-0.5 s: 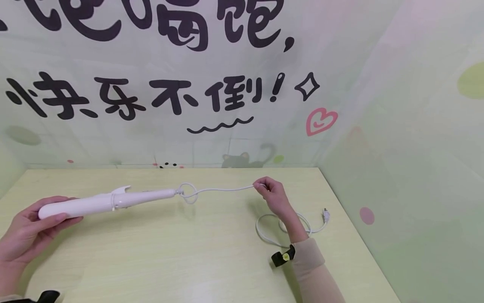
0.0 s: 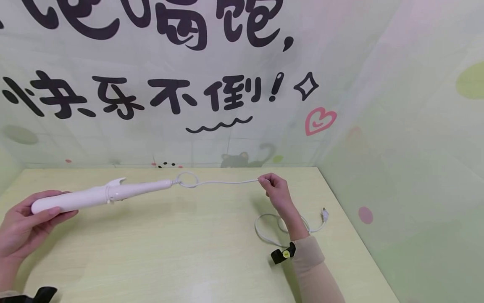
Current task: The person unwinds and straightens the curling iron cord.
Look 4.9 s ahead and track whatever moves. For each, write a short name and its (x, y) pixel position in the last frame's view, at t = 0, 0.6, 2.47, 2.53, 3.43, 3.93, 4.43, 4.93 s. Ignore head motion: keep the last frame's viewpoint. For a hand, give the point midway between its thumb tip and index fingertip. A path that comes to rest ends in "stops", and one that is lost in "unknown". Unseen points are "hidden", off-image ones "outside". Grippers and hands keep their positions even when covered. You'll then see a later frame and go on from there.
white curling iron: (103, 194) (98, 197) (72, 206) (72, 205) (73, 202) (80, 202) stops
white power cord with plug: (262, 180) (267, 182) (248, 194) (248, 194) (243, 200) (247, 207) stops
left hand: (55, 200) (46, 203) (20, 199) (20, 199) (21, 193) unknown
right hand: (253, 180) (258, 182) (242, 192) (241, 192) (238, 194) (266, 193) (277, 214) (281, 238)

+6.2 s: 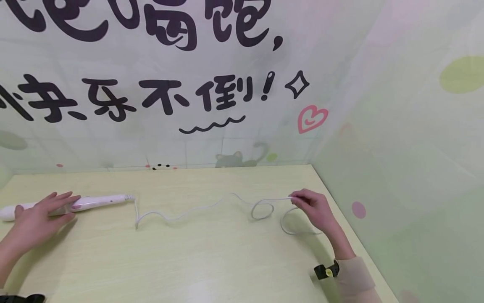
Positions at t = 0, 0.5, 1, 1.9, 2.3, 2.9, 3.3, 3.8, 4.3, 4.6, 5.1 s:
right hand: (285, 199) (289, 180) (294, 180) (292, 184) (293, 186) (299, 190) (295, 188) (287, 187) (293, 178) stops

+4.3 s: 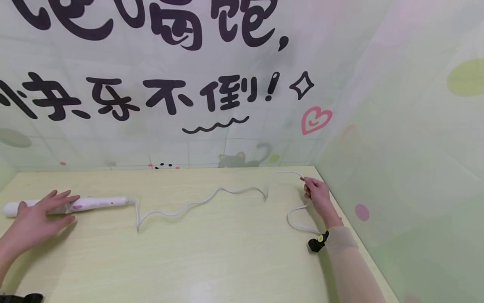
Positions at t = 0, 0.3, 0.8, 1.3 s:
right hand: (295, 179) (297, 177) (298, 180) (309, 190)

